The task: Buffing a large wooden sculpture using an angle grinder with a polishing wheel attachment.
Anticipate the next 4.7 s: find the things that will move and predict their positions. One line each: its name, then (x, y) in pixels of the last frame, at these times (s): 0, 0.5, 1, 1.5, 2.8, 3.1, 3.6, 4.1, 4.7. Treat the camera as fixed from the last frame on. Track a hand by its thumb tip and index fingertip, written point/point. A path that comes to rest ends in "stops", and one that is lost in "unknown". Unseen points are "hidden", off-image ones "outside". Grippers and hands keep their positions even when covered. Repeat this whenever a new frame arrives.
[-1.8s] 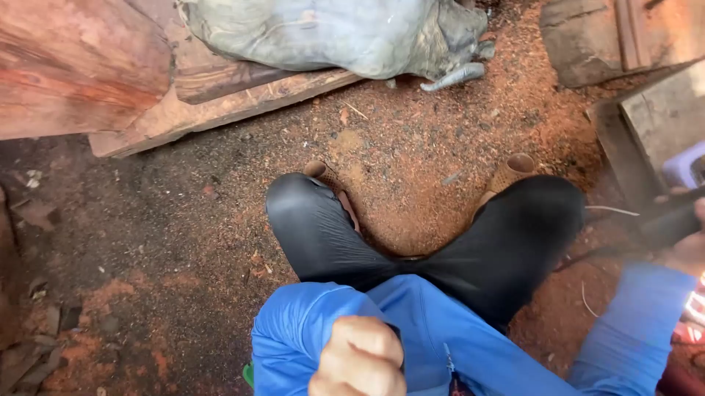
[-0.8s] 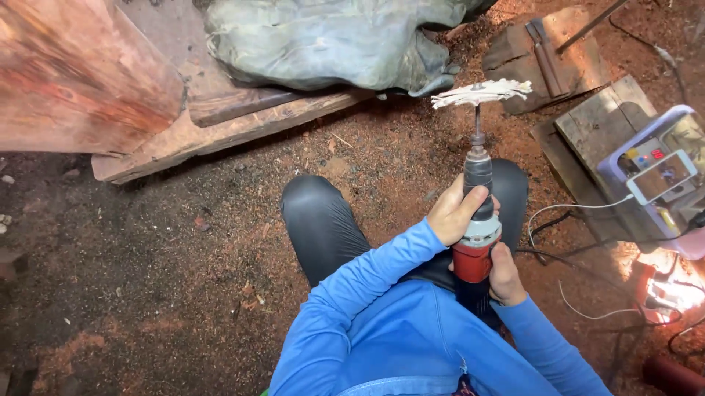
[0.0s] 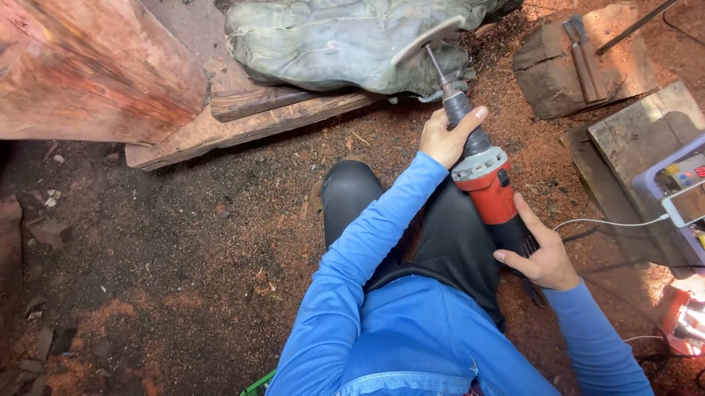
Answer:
red and black grinder with polishing wheel: (483, 173) (490, 170) (489, 173) (487, 170) (496, 168) (488, 178) (488, 180) (493, 182) (480, 172)
left hand: (493, 114)/(476, 122) (485, 115)/(474, 122) (488, 117)/(476, 124) (485, 115)/(473, 124) (473, 124)/(464, 121) (470, 133)/(456, 122) (473, 130)/(464, 132) (479, 130)/(472, 135) (482, 114)/(473, 121)
right hand: (496, 256)/(516, 195) (518, 260)/(528, 195) (514, 264)/(526, 198) (511, 261)/(523, 195) (547, 247)/(540, 184) (533, 260)/(531, 195) (528, 272)/(530, 201) (530, 282)/(535, 205) (499, 275)/(518, 203)

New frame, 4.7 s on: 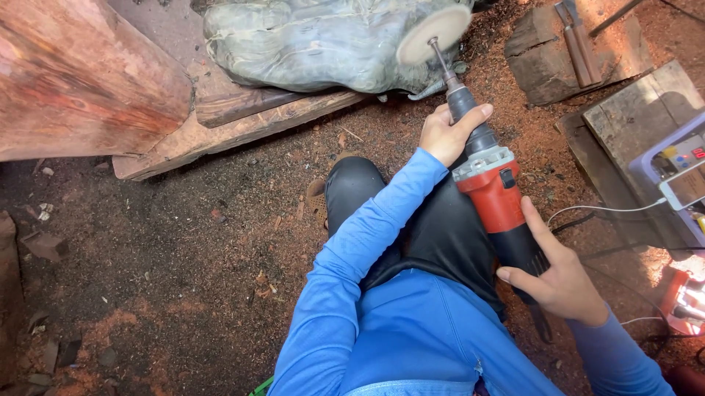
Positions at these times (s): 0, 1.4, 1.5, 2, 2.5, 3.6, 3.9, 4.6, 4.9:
red and black grinder with polishing wheel: (485, 172) (502, 167) (503, 167) (500, 179) (486, 172) (481, 164) (503, 146) stops
left hand: (485, 112)/(476, 118) (502, 109)/(487, 121) (503, 112)/(485, 122) (501, 124)/(480, 120) (486, 120)/(468, 120) (484, 104)/(467, 102) (489, 94)/(478, 102) (480, 95)/(468, 88) (483, 96)/(466, 88)
right hand: (505, 278)/(524, 204) (534, 273)/(542, 194) (541, 272)/(546, 196) (528, 279)/(537, 209) (509, 270)/(519, 201) (501, 247)/(517, 182) (547, 230)/(545, 162) stops

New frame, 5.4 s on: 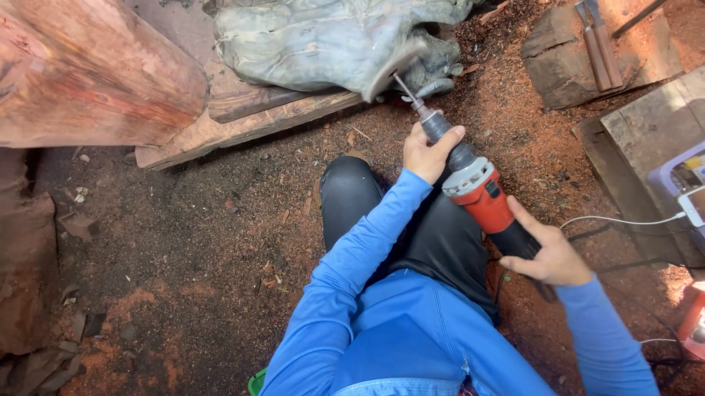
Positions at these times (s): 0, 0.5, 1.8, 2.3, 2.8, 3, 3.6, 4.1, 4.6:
red and black grinder with polishing wheel: (470, 181) (465, 193) (443, 207) (445, 212) (441, 203) (438, 201) (425, 217) (408, 188) (414, 185)
left hand: (458, 133)/(445, 118) (461, 141)/(446, 139) (457, 155)/(442, 152) (459, 161)/(444, 159) (457, 149)/(439, 143) (448, 147)/(434, 137) (420, 164)/(409, 145) (403, 132)/(395, 118) (425, 133)/(412, 125)
right hand: (504, 265)/(511, 198) (491, 272)/(500, 210) (440, 288)/(471, 232) (440, 294)/(471, 239) (443, 285)/(472, 228) (445, 284)/(469, 224) (454, 296)/(460, 236) (434, 271)/(443, 208) (423, 270)/(446, 206)

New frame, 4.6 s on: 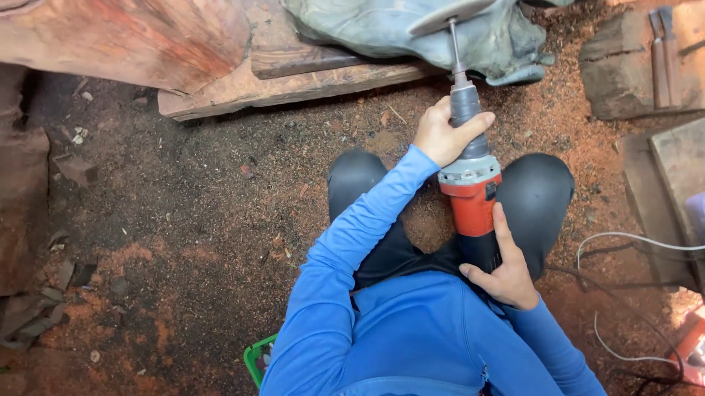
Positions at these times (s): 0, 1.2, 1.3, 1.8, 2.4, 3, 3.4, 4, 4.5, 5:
red and black grinder with polishing wheel: (469, 176) (390, 98) (397, 84) (433, 46) (440, 52) (461, 58) (474, 69) (477, 68) (484, 65) (475, 67)
left hand: (495, 122)/(477, 112) (387, 25)/(408, 24) (396, 14)/(417, 9) outside (492, 3)/(484, 5) (521, 4)/(498, 5) (523, 18)/(505, 10) (519, 9)/(503, 7) (529, 9)/(517, 0) (517, 8)/(501, 4)
right hand: (462, 266)/(500, 204) (366, 202)/(417, 129) (374, 187)/(426, 115) (380, 146)/(454, 88) (372, 141)/(443, 93) (402, 146)/(479, 100) (424, 158)/(484, 101) (434, 159)/(488, 105) (434, 155)/(492, 99) (431, 162)/(489, 101)

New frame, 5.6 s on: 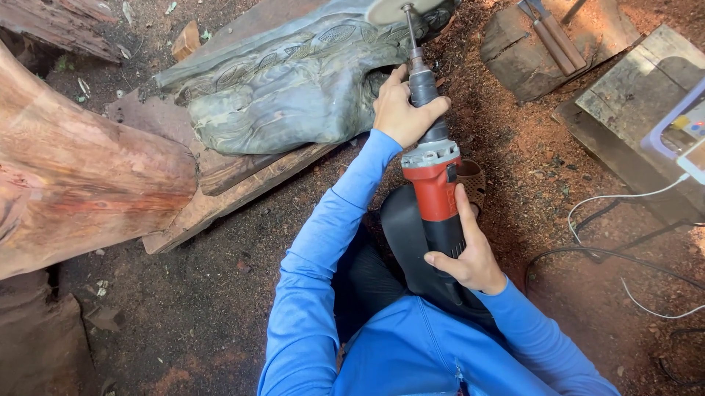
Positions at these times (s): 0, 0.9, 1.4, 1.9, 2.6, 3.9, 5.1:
red and black grinder with polishing wheel: (432, 161) (420, 172) (397, 180) (398, 181) (393, 177) (392, 180) (371, 175)
left hand: (444, 104)/(427, 98) (426, 114)/(412, 111) (417, 125)/(403, 122) (419, 127)/(400, 119) (397, 120)/(386, 114) (387, 121)/(380, 116) (367, 95)/(385, 101)
right hand: (430, 260)/(458, 189) (431, 276)/(452, 196) (387, 283)/(420, 213) (388, 282)/(429, 209) (404, 281)/(423, 203) (415, 280)/(426, 201) (414, 280)/(378, 235)

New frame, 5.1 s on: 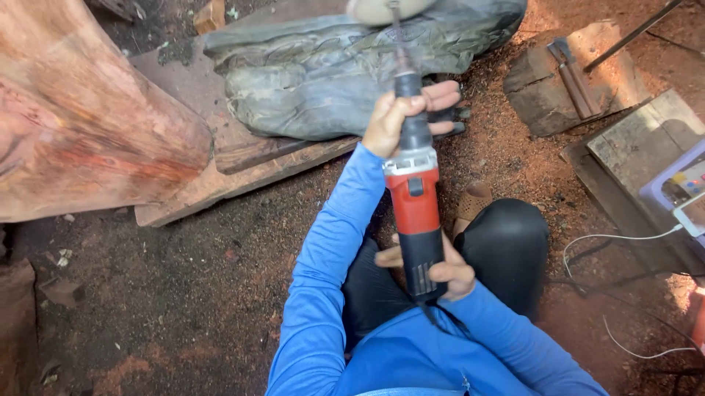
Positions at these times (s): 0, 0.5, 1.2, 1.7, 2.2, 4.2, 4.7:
red and black grinder with polishing wheel: (411, 169) (425, 154) (405, 152) (397, 153) (399, 165) hidden hidden
left hand: (423, 93)/(436, 102) (467, 109)/(463, 109) (426, 102)/(438, 87) (404, 95)/(415, 89) (345, 98)/(370, 94) unknown
right hand: (435, 277)/(405, 229) (397, 242)/(446, 181) (381, 248)/(425, 179) (386, 251)/(419, 182) (466, 233)/(480, 199) (663, 315)/(613, 313) (619, 302)/(574, 284)

